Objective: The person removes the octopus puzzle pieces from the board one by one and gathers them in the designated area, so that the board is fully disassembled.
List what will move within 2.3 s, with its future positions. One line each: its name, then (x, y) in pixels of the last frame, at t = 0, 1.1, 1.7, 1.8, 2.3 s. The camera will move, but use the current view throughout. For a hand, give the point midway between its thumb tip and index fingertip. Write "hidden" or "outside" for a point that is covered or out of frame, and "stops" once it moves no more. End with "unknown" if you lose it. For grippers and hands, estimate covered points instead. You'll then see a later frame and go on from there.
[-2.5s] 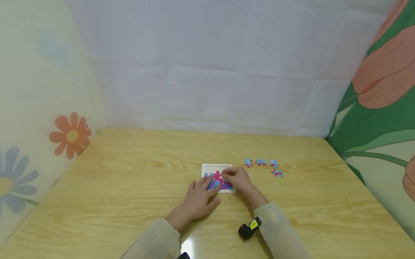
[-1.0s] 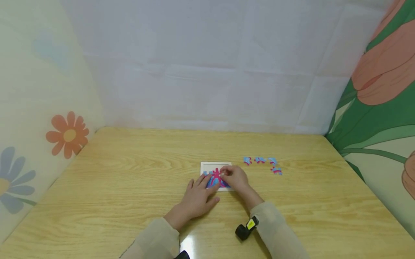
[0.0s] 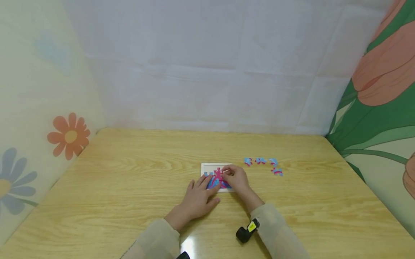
mostly pink puzzle piece: (219, 173) (220, 173) (223, 172) (224, 172) (235, 171)
right hand: (209, 173) (210, 171) (213, 170) (214, 170) (224, 168)

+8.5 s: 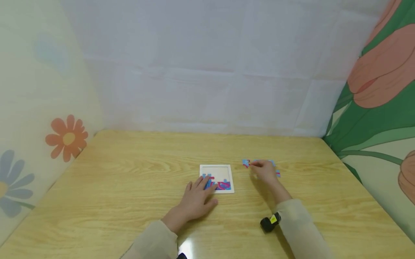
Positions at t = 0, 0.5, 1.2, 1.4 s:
left hand: (204, 191) (198, 192) (196, 195) (196, 195)
right hand: (237, 165) (223, 165) (200, 170) (199, 172)

